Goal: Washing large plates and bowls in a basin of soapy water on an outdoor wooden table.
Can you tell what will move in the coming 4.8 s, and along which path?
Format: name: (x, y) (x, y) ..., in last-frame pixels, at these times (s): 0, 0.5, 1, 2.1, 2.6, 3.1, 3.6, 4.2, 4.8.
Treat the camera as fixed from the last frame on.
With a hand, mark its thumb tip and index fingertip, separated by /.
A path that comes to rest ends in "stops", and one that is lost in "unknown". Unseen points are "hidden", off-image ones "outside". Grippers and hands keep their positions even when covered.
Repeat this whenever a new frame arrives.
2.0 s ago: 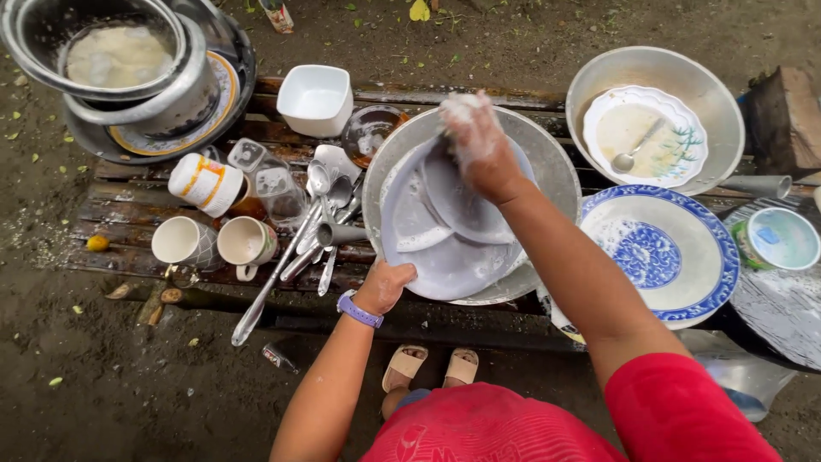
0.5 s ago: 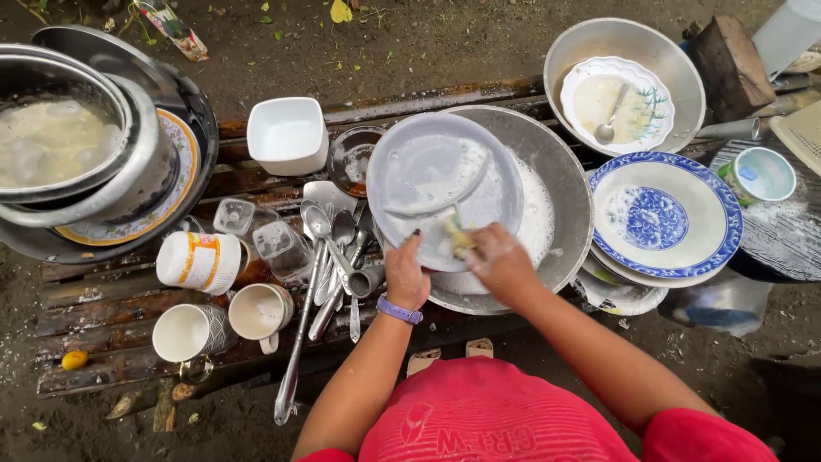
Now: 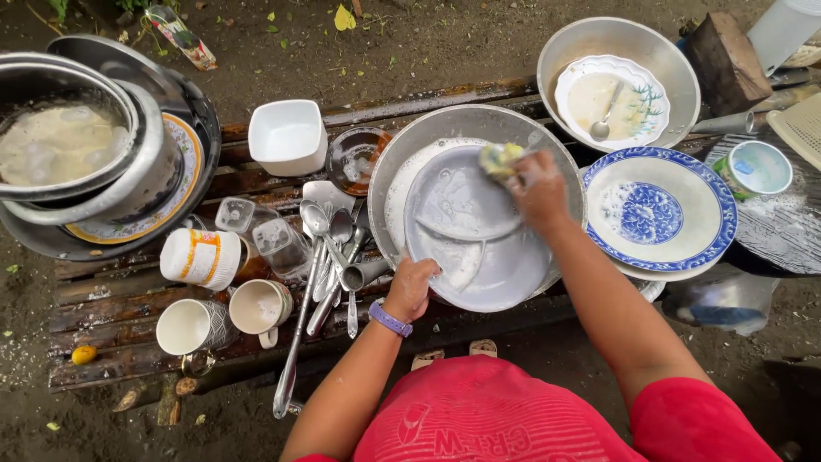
lavender-gray divided plastic plate: (477, 227) (447, 209) (494, 193) (459, 195) (485, 196) (490, 210) (458, 220) (484, 197) (489, 208)
yellow and green sponge: (502, 159) (444, 261) (541, 123) (481, 120) (553, 139) (522, 133) (488, 155) (468, 172) (523, 137)
left hand: (436, 279)/(437, 276) (413, 211)/(433, 213) (469, 218)/(447, 215) (440, 217)/(433, 199) (427, 226)/(431, 220) (443, 225)/(453, 211) (428, 233)/(427, 215) (466, 232)/(468, 218) (474, 246)/(455, 230)
right hand: (511, 182)/(513, 172) (453, 283)/(460, 257) (542, 142)/(566, 120) (490, 128)/(492, 118) (555, 139)/(552, 148) (538, 134)/(535, 139) (512, 132)/(504, 127) (482, 185)/(482, 175) (513, 147)/(519, 146)

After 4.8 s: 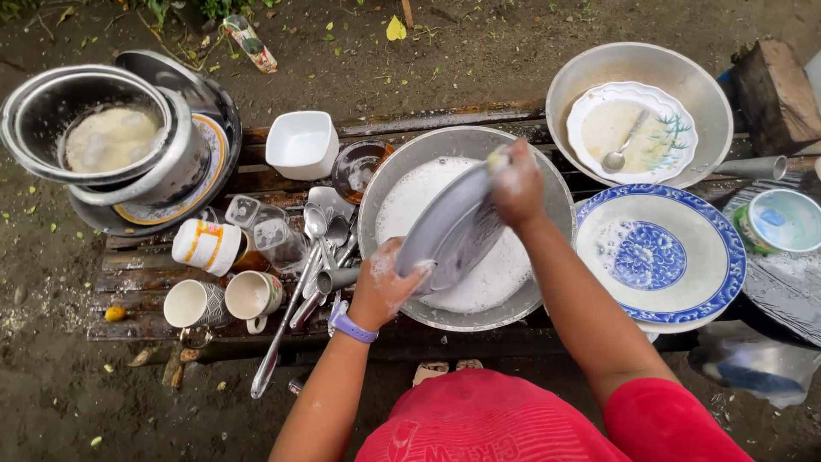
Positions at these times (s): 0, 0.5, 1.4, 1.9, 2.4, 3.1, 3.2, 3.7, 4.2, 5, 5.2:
lavender-gray divided plastic plate: (453, 228) (468, 179) (432, 225) (440, 234) (429, 243) (443, 210) (446, 217) (468, 236) (465, 246) (463, 250) (470, 253)
yellow and green sponge: (499, 160) (493, 168) (485, 180) (489, 204) (471, 221) (473, 164) (506, 147) (461, 185) (483, 202) (507, 204) (492, 209)
left hand: (430, 264)/(418, 246) (449, 269)/(440, 245) (410, 289)/(406, 280) (426, 235)/(415, 243) (422, 229)/(421, 225) (442, 182)/(434, 191) (450, 191)/(434, 200) (455, 206)/(442, 192) (485, 209)/(460, 181) (493, 223)/(457, 186) (497, 226)/(465, 188)
right hand: (487, 169)/(495, 169) (419, 236)/(435, 224) (489, 155)/(480, 161) (489, 171)/(494, 178) (467, 194)/(484, 204) (470, 192)/(494, 173) (514, 176)/(527, 162) (442, 228)/(445, 195) (476, 237)/(472, 215) (494, 234)/(507, 218) (490, 241)/(489, 222)

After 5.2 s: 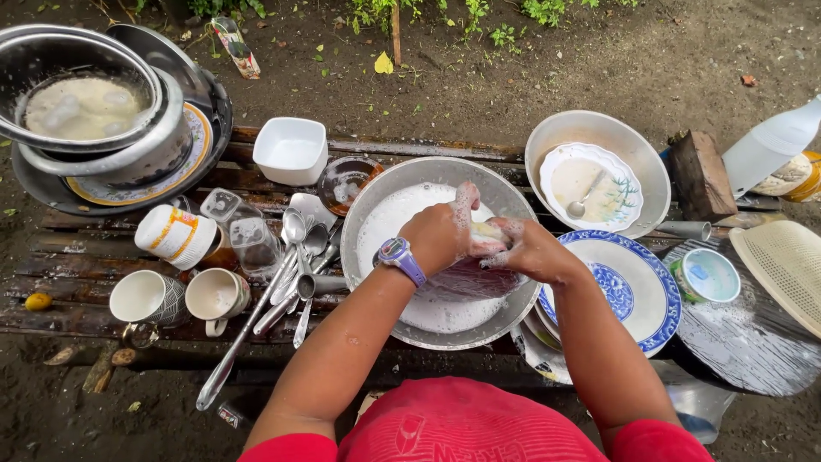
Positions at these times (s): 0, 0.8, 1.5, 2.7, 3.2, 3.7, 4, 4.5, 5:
lavender-gray divided plastic plate: (470, 272) (461, 281) (460, 282) (449, 254) (449, 229) (402, 205) (417, 215) (395, 156) (445, 267)
yellow and green sponge: (486, 236) (486, 241) (475, 244) (553, 199) (487, 163) (477, 188) (382, 157) (415, 203) (423, 231)
left hand: (498, 249)/(471, 211) (485, 256)/(451, 221) (483, 259)/(448, 223) (452, 214)/(443, 218) (425, 209)/(418, 225) (351, 212)/(364, 205) (359, 212)/(360, 201) (357, 184)/(363, 176) (384, 261)/(393, 246)
right hand: (483, 266)/(482, 248) (471, 272)/(480, 255) (472, 276)/(479, 260) (549, 192)/(556, 196) (496, 154)/(498, 162) (472, 185)/(482, 178) (377, 203)/(375, 165) (400, 242)/(417, 203) (427, 232)/(426, 209)

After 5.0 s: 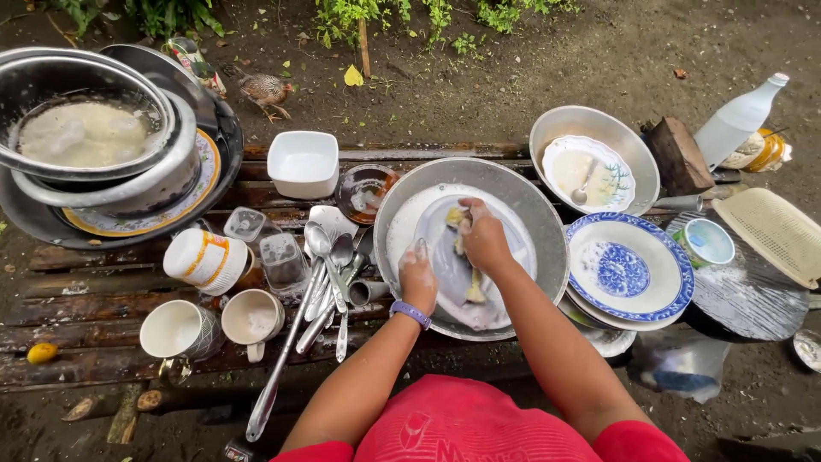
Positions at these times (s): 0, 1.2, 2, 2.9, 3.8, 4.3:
lavender-gray divided plastic plate: (472, 261) (440, 253) (449, 247) stops
yellow and green sponge: (459, 226) (453, 220) (451, 228) (458, 283) (484, 205) (486, 216)
left hand: (411, 262)/(417, 246) (418, 275)/(413, 256) (406, 267)/(410, 249) (434, 247)/(415, 246) (447, 256)/(413, 240) (445, 257)/(415, 245)
right hand: (464, 226)/(459, 204) (452, 228)/(446, 211) (455, 231)/(455, 219) (462, 287)/(461, 275) (481, 207)/(485, 194) (483, 207)/(490, 199)

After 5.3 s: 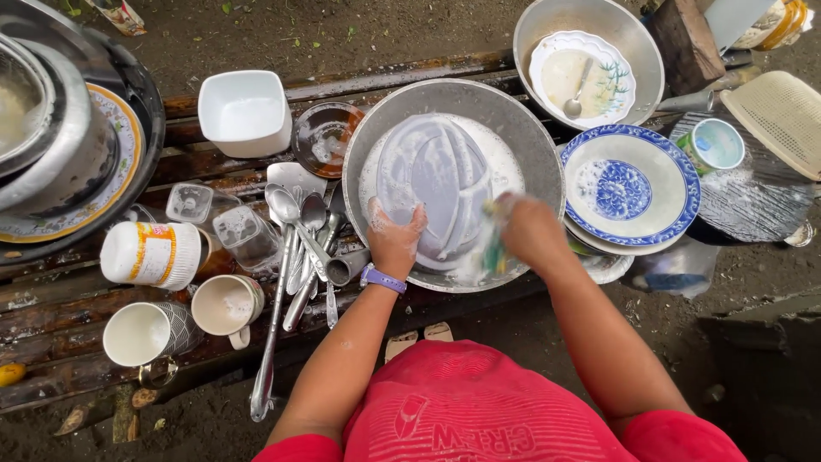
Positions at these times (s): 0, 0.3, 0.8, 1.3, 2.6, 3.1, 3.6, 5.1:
lavender-gray divided plastic plate: (434, 190) (432, 190) (433, 191) (476, 165) (282, 173) (311, 182) (338, 190) (321, 194)
yellow and green sponge: (493, 234) (466, 192) (497, 190) (484, 214) (489, 169) (577, 107) (576, 88) (458, 202)
metal spoon: (577, 90) (577, 90) (577, 90) (577, 90) (577, 90) (577, 90) (572, 34) (468, 165)
left hand: (424, 202)/(380, 191) (420, 202)/(382, 188) (424, 201)/(389, 192) (481, 211)/(460, 215) (297, 225)/(285, 229) unknown
right hand: (500, 225)/(500, 210) (481, 193)/(474, 196) (500, 178)/(496, 174) (491, 192)/(478, 178) (496, 162)/(483, 146) (584, 92)/(590, 97) (576, 71)/(578, 71) (458, 155)/(455, 167)

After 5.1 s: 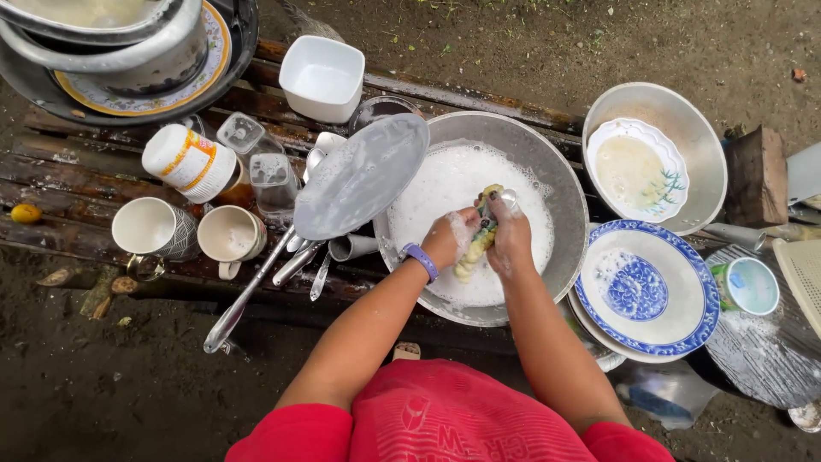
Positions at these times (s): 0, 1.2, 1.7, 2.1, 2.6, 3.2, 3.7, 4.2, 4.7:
lavender-gray divided plastic plate: (362, 176) (362, 176) (354, 163) (472, 136) (506, 160) (539, 183) (264, 189) (349, 185) (286, 169)
yellow and green sponge: (480, 234) (476, 233) (399, 186) (538, 188) (562, 231) (579, 263) (504, 230) (516, 229) (691, 213)
metal spoon: (503, 205) (495, 60) (307, 164) hidden hidden hidden hidden hidden hidden
left hand: (477, 225)/(479, 233) (495, 91)/(501, 115) (311, 193)/(303, 172) (320, 200)/(321, 205) (516, 174)/(523, 167) (459, 215)/(472, 218) (232, 258)/(251, 255) (305, 240)/(324, 229) (275, 209)/(250, 173)
right hand: (498, 191)/(491, 201) (461, 229)/(477, 234) (395, 203)/(389, 172) (523, 184)/(526, 153) (690, 178)/(700, 176) (596, 245)/(604, 241) (486, 243)/(502, 231) (528, 239)/(529, 220) (686, 196)/(697, 206)

